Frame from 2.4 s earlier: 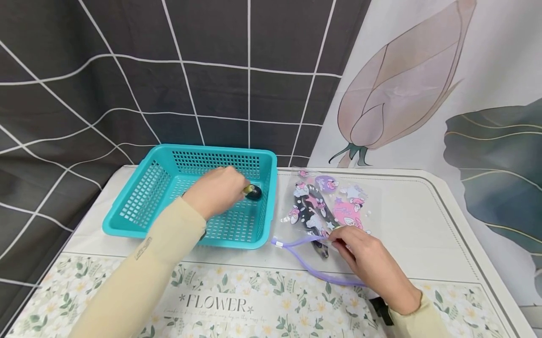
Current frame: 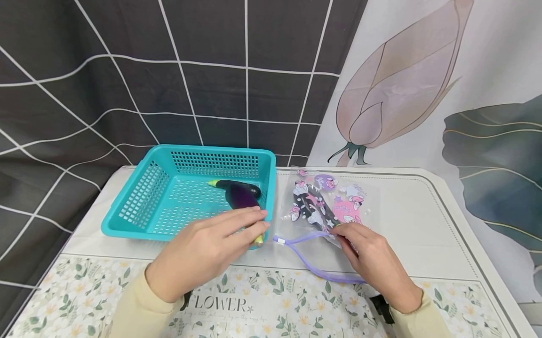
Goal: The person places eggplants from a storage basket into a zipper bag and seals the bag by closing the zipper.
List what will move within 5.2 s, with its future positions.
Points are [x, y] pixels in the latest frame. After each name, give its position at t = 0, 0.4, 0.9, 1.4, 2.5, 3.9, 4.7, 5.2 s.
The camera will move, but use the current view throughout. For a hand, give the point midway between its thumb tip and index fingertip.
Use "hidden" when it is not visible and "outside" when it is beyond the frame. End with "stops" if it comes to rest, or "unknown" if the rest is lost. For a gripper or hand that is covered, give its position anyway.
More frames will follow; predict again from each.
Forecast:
thick purple eggplant: [246, 207] [255, 216] [267, 230] [278, 242] [303, 269] [317, 284] [317, 280] [318, 279]
left hand: [263, 233] [270, 246] [278, 263] [288, 281] [303, 337] outside outside outside

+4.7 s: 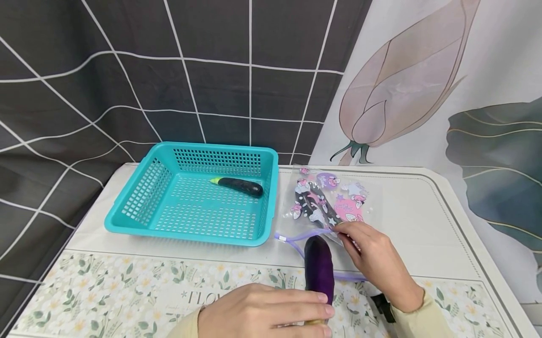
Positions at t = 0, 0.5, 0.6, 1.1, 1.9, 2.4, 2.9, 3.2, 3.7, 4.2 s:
thick purple eggplant: [319, 278] [320, 277] [319, 276] [317, 269] [314, 252] [312, 241] [311, 234] [310, 232] [309, 228] [308, 223]
left hand: outside outside outside [332, 332] [333, 295] [333, 282] [330, 268] [332, 267] [332, 263] [330, 259]

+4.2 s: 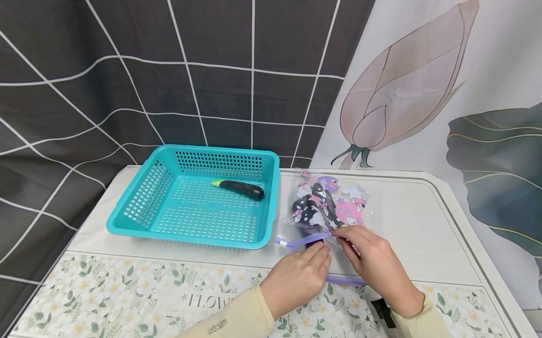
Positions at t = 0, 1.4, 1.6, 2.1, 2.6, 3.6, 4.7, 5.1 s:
left hand: [331, 262] [327, 251] [328, 251] [330, 251] [334, 255] [342, 284] [319, 259] [307, 244]

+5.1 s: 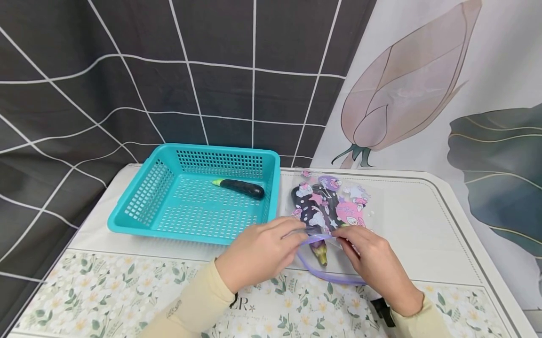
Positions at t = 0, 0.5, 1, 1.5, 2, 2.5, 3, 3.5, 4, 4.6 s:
left hand: [307, 244] [291, 228] [276, 218] [264, 208] [254, 200] [242, 194] [235, 188] [228, 187] stops

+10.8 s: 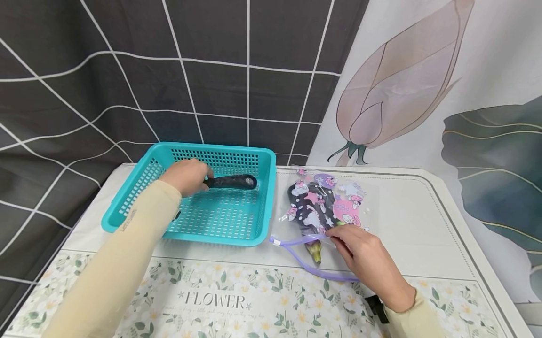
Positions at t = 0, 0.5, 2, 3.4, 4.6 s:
slim dark eggplant with green stem: [229, 181] [230, 183] [236, 196] [248, 215] [257, 230]
left hand: [211, 185] [212, 187] [217, 202] [230, 222] [238, 232]

